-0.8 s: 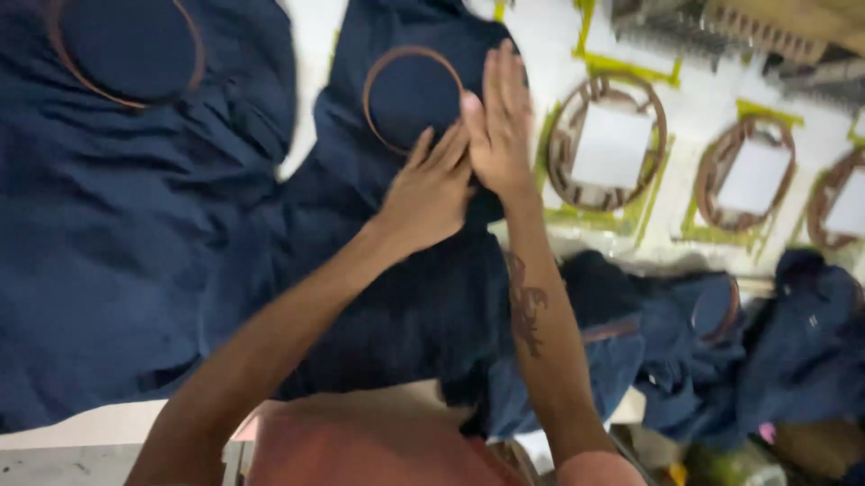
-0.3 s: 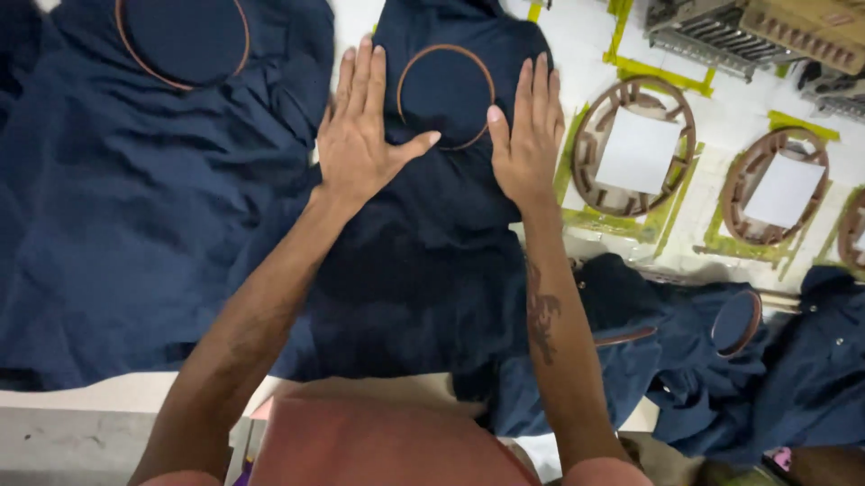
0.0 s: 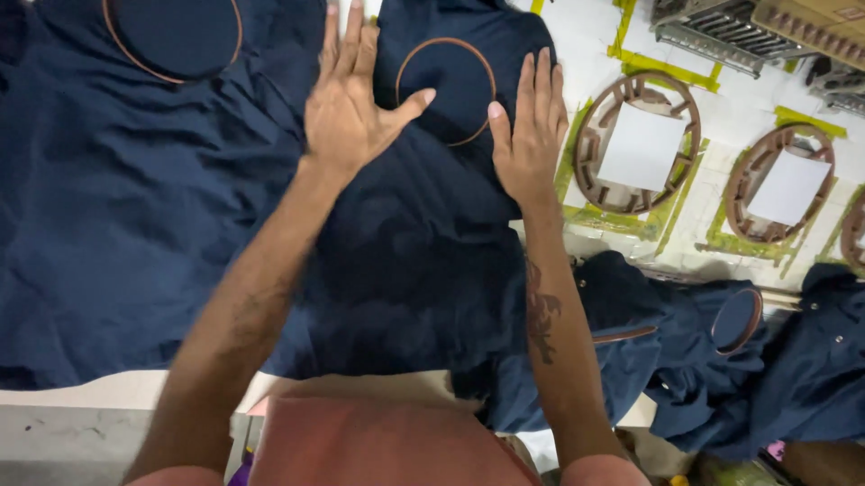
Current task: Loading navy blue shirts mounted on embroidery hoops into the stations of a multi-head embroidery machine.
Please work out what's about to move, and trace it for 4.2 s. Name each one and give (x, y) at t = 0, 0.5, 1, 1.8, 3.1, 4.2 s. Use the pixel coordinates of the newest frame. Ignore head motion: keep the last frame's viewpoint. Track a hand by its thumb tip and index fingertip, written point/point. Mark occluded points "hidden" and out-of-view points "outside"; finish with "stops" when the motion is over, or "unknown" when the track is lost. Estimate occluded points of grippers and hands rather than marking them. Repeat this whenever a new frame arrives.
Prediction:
navy shirt with embroidery hoop: (151, 175) (151, 175) (151, 175) (151, 175) (156, 176) (200, 174)
left hand: (434, 95)/(370, 17) (425, 196)/(353, 101) (323, 347)/(337, 325) (427, 233)/(412, 166) (218, 109)/(203, 46) (171, 121)/(25, 19)
right hand: (497, 106)/(526, 59) (466, 154)/(530, 90) (437, 333)/(463, 287) (445, 198)/(490, 158) (334, 105)/(336, 90) (205, 78)/outside

